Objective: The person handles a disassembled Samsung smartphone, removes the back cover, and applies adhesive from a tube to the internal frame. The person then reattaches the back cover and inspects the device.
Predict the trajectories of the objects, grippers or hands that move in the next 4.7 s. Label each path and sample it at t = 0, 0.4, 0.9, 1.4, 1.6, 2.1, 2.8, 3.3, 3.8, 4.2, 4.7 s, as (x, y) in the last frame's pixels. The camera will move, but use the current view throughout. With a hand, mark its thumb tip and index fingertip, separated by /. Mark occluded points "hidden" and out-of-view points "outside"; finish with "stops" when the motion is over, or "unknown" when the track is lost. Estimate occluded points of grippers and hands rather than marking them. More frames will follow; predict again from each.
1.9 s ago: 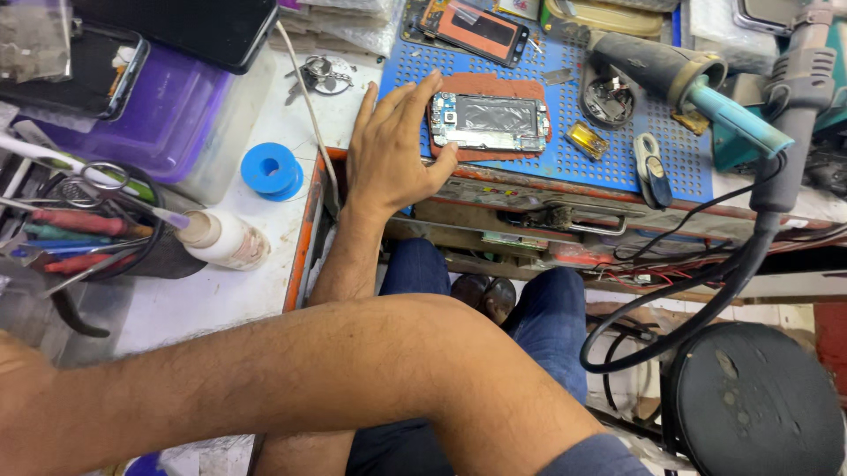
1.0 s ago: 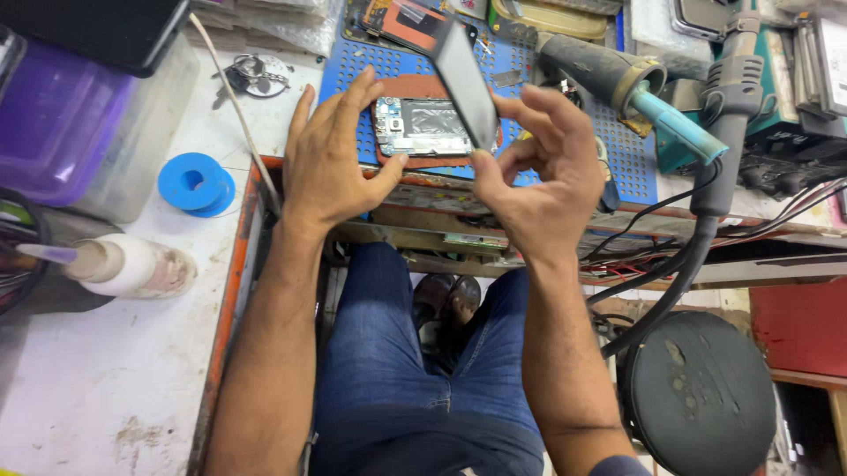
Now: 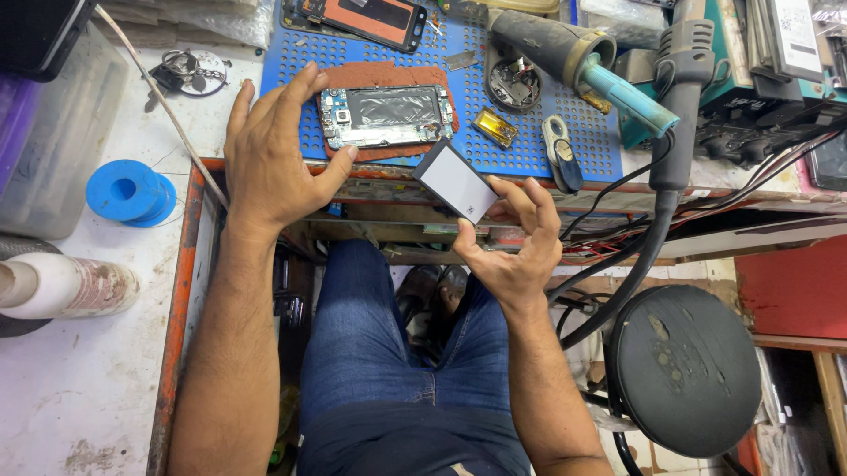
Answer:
phone battery with white label: (457, 182) (448, 186) (482, 188) (474, 194) (473, 196) (502, 191) (469, 236) (471, 239) (479, 249) (473, 255) (474, 254)
phone internal frame with circuit board: (386, 115) (386, 115) (386, 115) (386, 115) (386, 115) (386, 115) (391, 109) (390, 86) (383, 89) stops
left hand: (350, 150)/(310, 66) (352, 150)/(305, 60) (354, 148)/(312, 62) (354, 149)/(313, 65) (354, 149)/(314, 65) (354, 151)/(310, 62) (359, 141)/(311, 65) (327, 72)/(314, 76) (331, 78)/(314, 89) (326, 73)/(317, 88) (317, 81)/(321, 95)
right hand: (462, 217)/(531, 181) (458, 221)/(529, 182) (499, 228)/(477, 197) (504, 228)/(455, 212) (503, 229)/(455, 213) (523, 233)/(476, 207) (492, 270)/(447, 250) (493, 270)/(452, 252) (498, 281)/(463, 261) (492, 286)/(458, 266) (492, 285)/(460, 265)

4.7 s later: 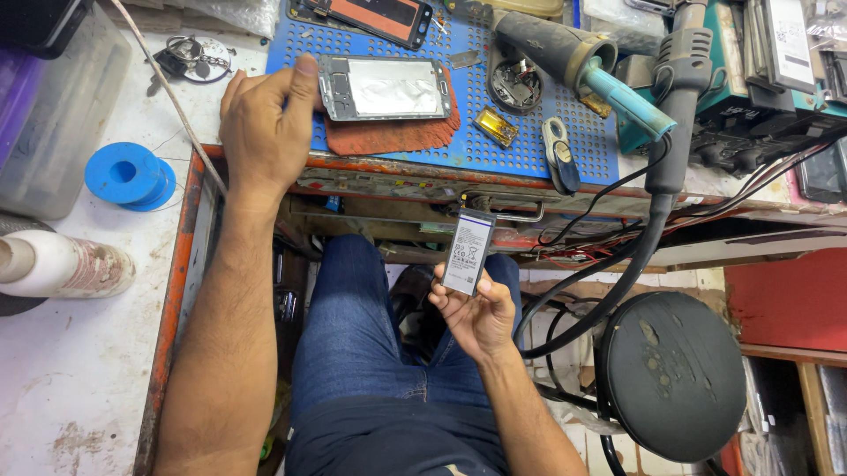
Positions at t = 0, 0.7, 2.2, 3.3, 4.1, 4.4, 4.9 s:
phone battery with white label: (468, 251) (499, 171) (464, 173) (517, 184) (428, 117) (456, 97) (432, 109)
phone internal frame with circuit board: (384, 89) (381, 87) (387, 90) (389, 85) (323, 101) (307, 102) (322, 58)
left hand: (318, 73)/(321, 88) (357, 126)/(317, 76) (360, 128)/(317, 71) (359, 136)/(326, 46) (323, 131)/(271, 61) (326, 118)/(264, 58) (344, 39)/(300, 23)
right hand: (486, 282)/(454, 261) (523, 216)/(472, 186) (462, 215)/(531, 174) (500, 231)/(589, 197) (463, 154)/(443, 125) (472, 128)/(464, 99) (444, 135)/(459, 103)

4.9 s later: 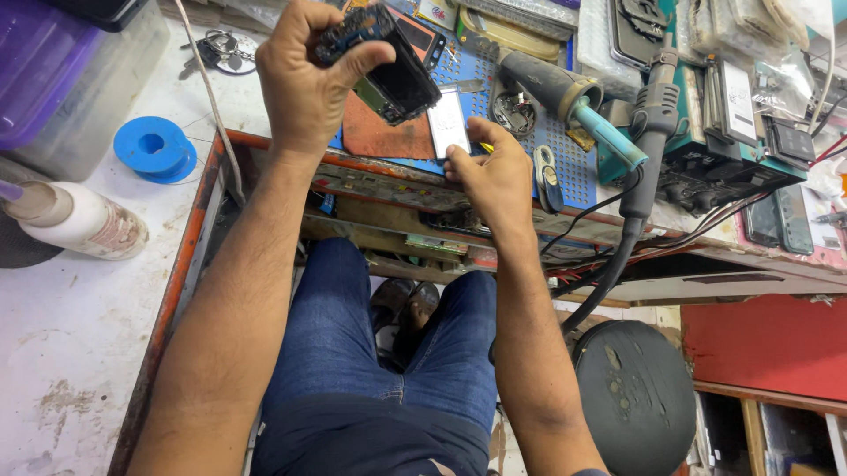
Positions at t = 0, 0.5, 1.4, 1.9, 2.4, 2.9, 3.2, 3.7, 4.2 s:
phone internal frame with circuit board: (381, 63) (378, 121) (367, 126) stops
Samsung display panel with copper-colored back: (414, 38) (414, 38) (402, 28) (433, 101) (429, 186) (427, 213) (413, 225) (374, 249) (364, 239)
left hand: (385, 53)/(347, 34) (385, 84)/(341, 64) (331, 30)/(324, 35) (372, 79)/(349, 54) (411, 178)/(406, 158) (406, 216)/(398, 189) (393, 223)/(390, 197) (351, 193)/(393, 183) (294, 191)/(405, 176)
right hand: (453, 148)/(468, 123) (435, 60)/(447, 25) (411, 59)/(438, 12) (492, 138)/(416, 139) (482, 209)/(413, 214) (463, 228)/(450, 198) (476, 199)/(458, 201) (359, 316)/(388, 253) (375, 315)/(412, 259)

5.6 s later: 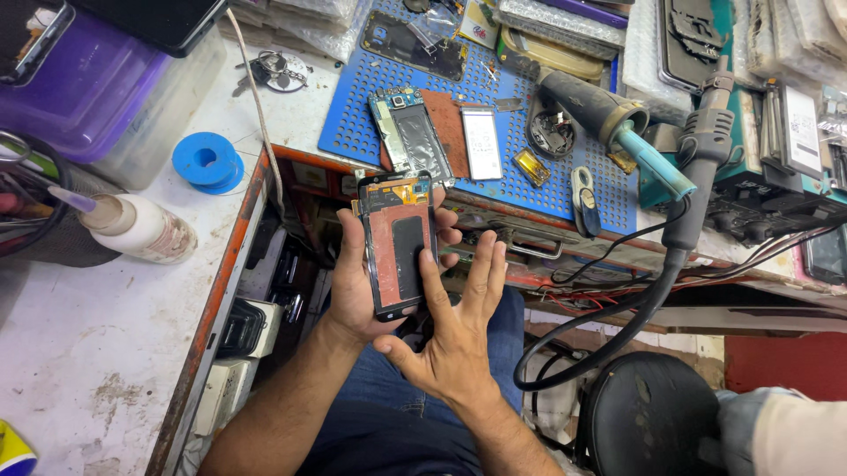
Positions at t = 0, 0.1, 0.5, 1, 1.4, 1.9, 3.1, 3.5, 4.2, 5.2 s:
phone internal frame with circuit board: (410, 136) (410, 136) (410, 136) (410, 136) (410, 136) (410, 136) (410, 136) (400, 140) (436, 118) (417, 134)
Samsung display panel with copper-colored back: (401, 246) (401, 245) (401, 245) (433, 157) (437, 42) (507, 88) outside hidden hidden hidden
left hand: (335, 211)/(436, 193) (336, 211)/(436, 193) (339, 222)/(431, 196) (321, 242)/(392, 181) (344, 266)/(376, 199) (381, 219)/(370, 175) (391, 268)/(387, 241) (393, 261)/(388, 235) (402, 223)/(384, 189) (416, 207)/(393, 149)
right hand: (372, 343)/(424, 253) (378, 344)/(429, 253) (377, 330)/(423, 266) (428, 235)/(466, 174) (438, 97)/(470, 43) (499, 148)/(531, 108) outside (386, 200)/(410, 158) (487, 146)/(476, 138) (475, 176)/(495, 159)

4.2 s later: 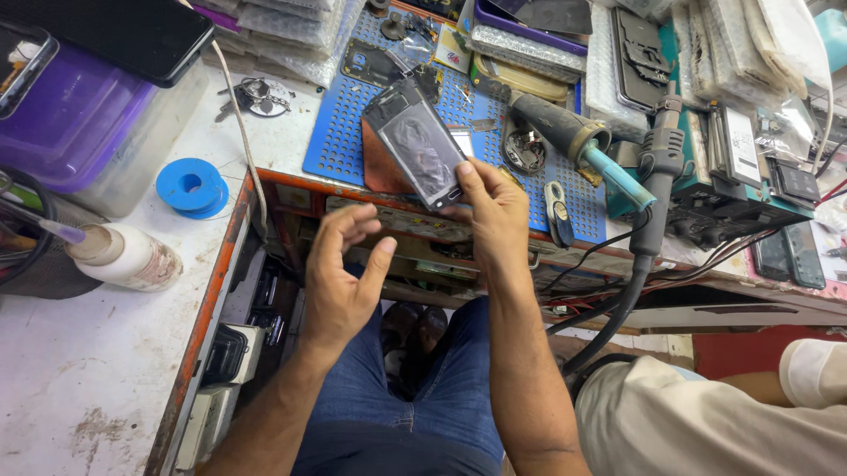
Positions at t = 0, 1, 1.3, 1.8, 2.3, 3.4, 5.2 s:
phone battery with white label: (462, 145) (463, 161) (463, 161) (344, 143) (307, 132) stops
phone internal frame with circuit board: (417, 143) (401, 160) stops
yellow glue bottle with blue nozzle: outside outside outside outside outside (253, 431) (21, 458)
left hand: (388, 244)/(369, 212) (400, 227)/(376, 172) (393, 224)/(371, 175) (380, 256)/(349, 219) (358, 283)/(320, 248) (384, 310)/(362, 276) (376, 332)/(366, 309)
right hand: (466, 167)/(455, 159) (456, 195)/(474, 178) (458, 192)/(480, 173) (343, 178)/(369, 162) (113, 336)/(113, 221) (179, 448)/(155, 425) unknown

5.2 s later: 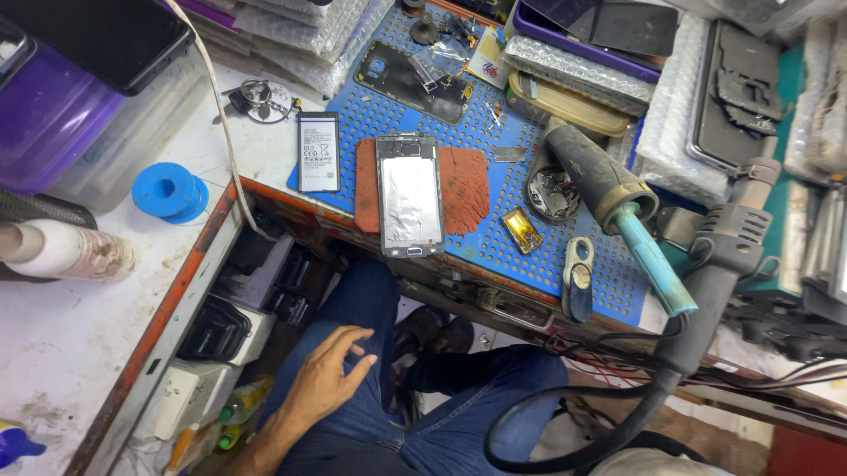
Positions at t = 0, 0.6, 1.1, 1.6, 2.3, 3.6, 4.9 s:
phone internal frame with circuit board: (409, 194) (409, 194) (409, 194) (409, 194) (409, 194) (421, 228) (421, 230)
white adhesive tube: hidden hidden outside outside (451, 374) (485, 188) (484, 189)
left hand: (370, 358)/(366, 330) (356, 368)/(355, 336) outside/(370, 440) outside/(353, 455) (356, 393)/(359, 347) (418, 259)/(415, 240) (418, 260)/(411, 249)

